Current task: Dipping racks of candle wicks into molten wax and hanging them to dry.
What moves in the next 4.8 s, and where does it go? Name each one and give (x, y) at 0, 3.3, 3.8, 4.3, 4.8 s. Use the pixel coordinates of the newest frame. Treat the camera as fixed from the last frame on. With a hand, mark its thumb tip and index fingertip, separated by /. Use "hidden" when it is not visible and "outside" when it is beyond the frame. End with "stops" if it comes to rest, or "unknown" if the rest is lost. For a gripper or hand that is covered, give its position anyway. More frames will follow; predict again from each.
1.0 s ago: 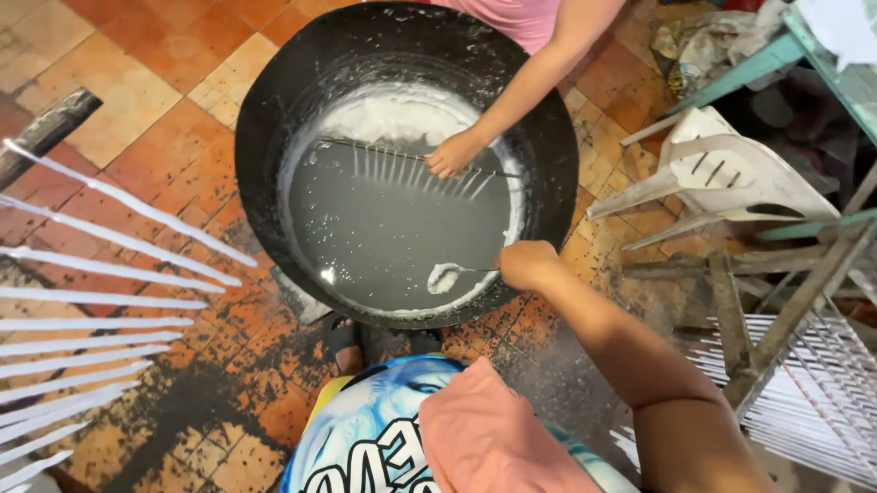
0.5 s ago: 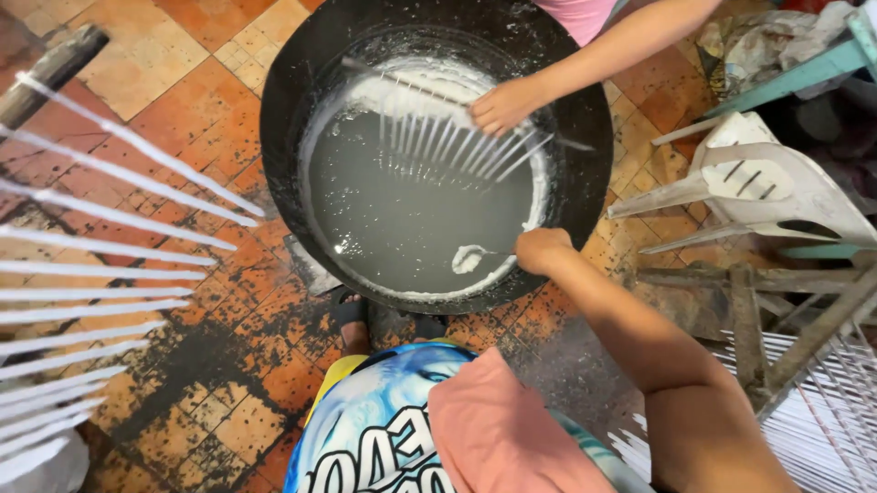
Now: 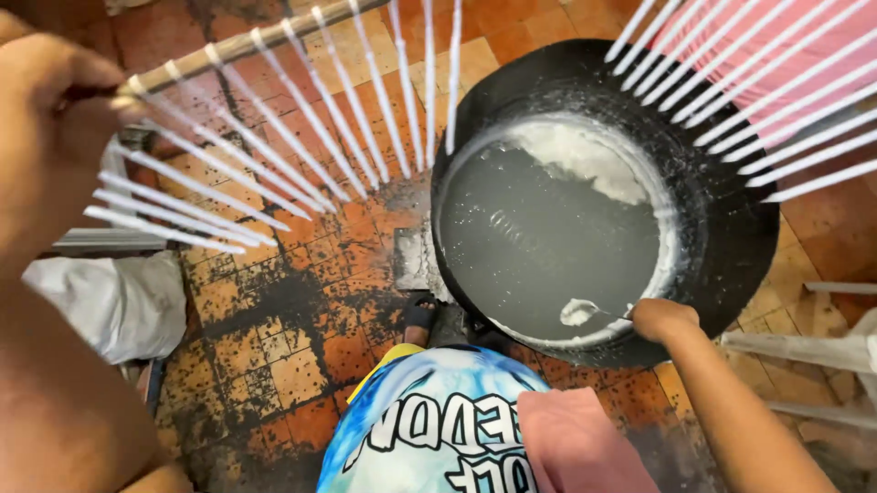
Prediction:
wooden rod with hanging white candle wicks: (254, 130) hidden hidden (560, 57) (572, 211)
wax-coated metal ladle: (595, 312) (522, 183) (553, 332) (562, 341) (561, 377)
right hand: (644, 321)/(644, 322) (542, 241)/(540, 227) (533, 431)/(545, 406) (534, 427)/(525, 413) (519, 478)/(512, 466)

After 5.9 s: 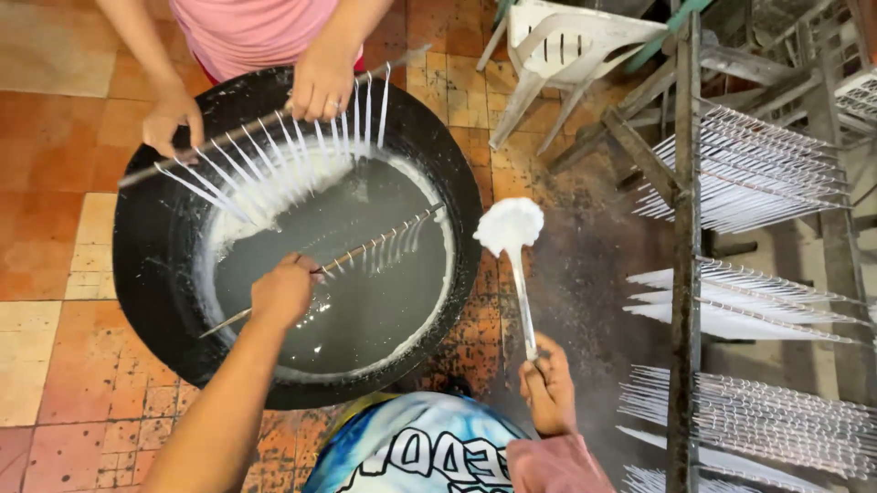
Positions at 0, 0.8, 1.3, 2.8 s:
wooden rod with hanging white candle wicks: (333, 270) (349, 286) (331, 303) (316, 287)
wax-coated metal ladle: (517, 260) (568, 97) (396, 71) (305, 118)
left hand: (308, 283)/(319, 278) (281, 281)/(274, 265) (226, 284)/(216, 263) (278, 261)/(265, 243)
right hand: (528, 364)/(532, 337) (553, 259)/(553, 238) (462, 224)/(452, 197) (370, 222)/(371, 183)

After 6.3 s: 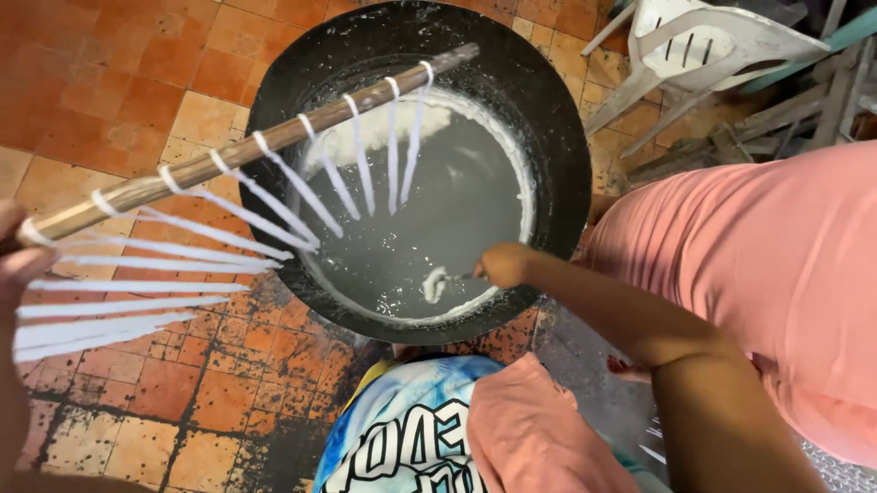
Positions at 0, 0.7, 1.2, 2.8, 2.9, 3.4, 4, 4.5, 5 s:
wooden rod with hanging white candle wicks: (206, 219) (362, 102) (413, 182) hidden outside outside outside (406, 126) (411, 210)
wax-coated metal ladle: (449, 279) (420, 259) (472, 285) (489, 258) (497, 257) (532, 241) (555, 238) (562, 241) (561, 257)
left hand: (54, 256)/(23, 256) (310, 42)/(287, 32) (410, 182)/(406, 176) unknown
right hand: (490, 277)/(474, 279) (477, 292)/(447, 279) (517, 345)/(499, 329) (522, 350)/(513, 337) (528, 348)/(515, 336) (553, 353)/(534, 339) (571, 352)/(554, 332) (576, 358)/(563, 337) (577, 371)/(563, 352)

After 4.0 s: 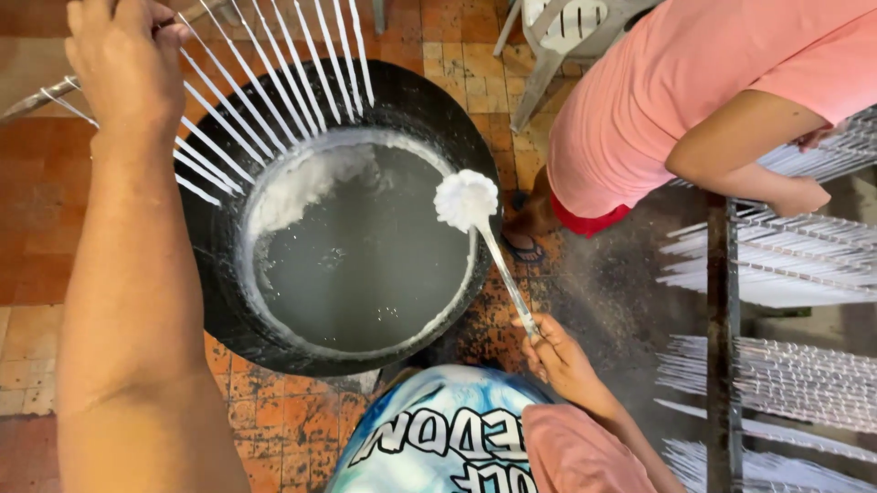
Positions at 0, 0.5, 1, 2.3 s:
wooden rod with hanging white candle wicks: (226, 75) (319, 179) (364, 251) (341, 217)
wax-coated metal ladle: (486, 236) (496, 236) (503, 250) (574, 248)
left hand: (178, 26)/(165, 22) (300, 177)/(289, 175) (360, 249)/(353, 247) (300, 202)/(291, 198)
right hand: (535, 336)/(514, 323) (542, 341)/(525, 325) (551, 352)/(533, 338) (613, 358)/(594, 341)

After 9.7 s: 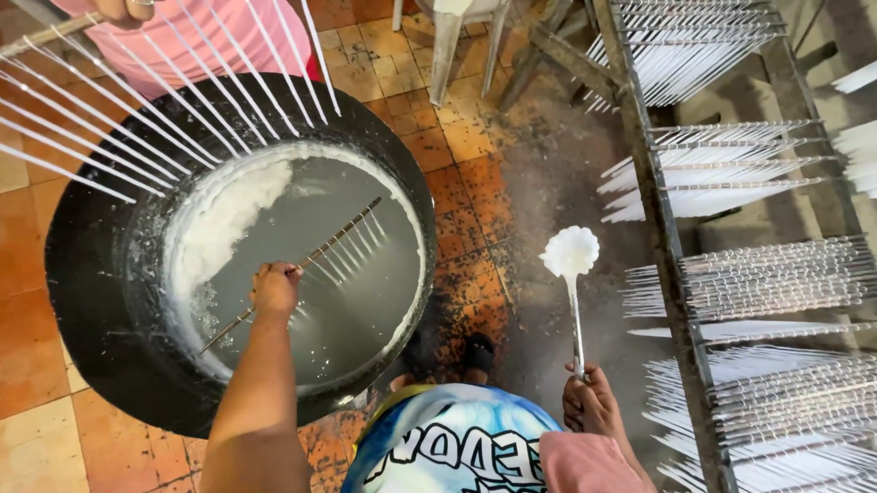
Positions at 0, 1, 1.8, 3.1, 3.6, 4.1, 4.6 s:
wooden rod with hanging white candle wicks: (304, 274) (308, 284) (320, 278) (237, 296) (228, 301) (231, 311) (273, 306)
wax-coated metal ladle: (573, 288) (580, 241) (602, 170) outside outside outside (460, 34)
left hand: (299, 270)/(298, 268) (263, 291)/(248, 287) (255, 285)/(237, 288) (94, 334)/(71, 315) (51, 352)/(19, 327) outside (170, 352)/(123, 307)
right hand: (576, 381)/(570, 369) (602, 333)/(590, 320) (610, 249)/(593, 222) (480, 39)/(439, 66) (478, 32)/(444, 63) (493, 25)/(460, 55) (468, 92)/(444, 120)

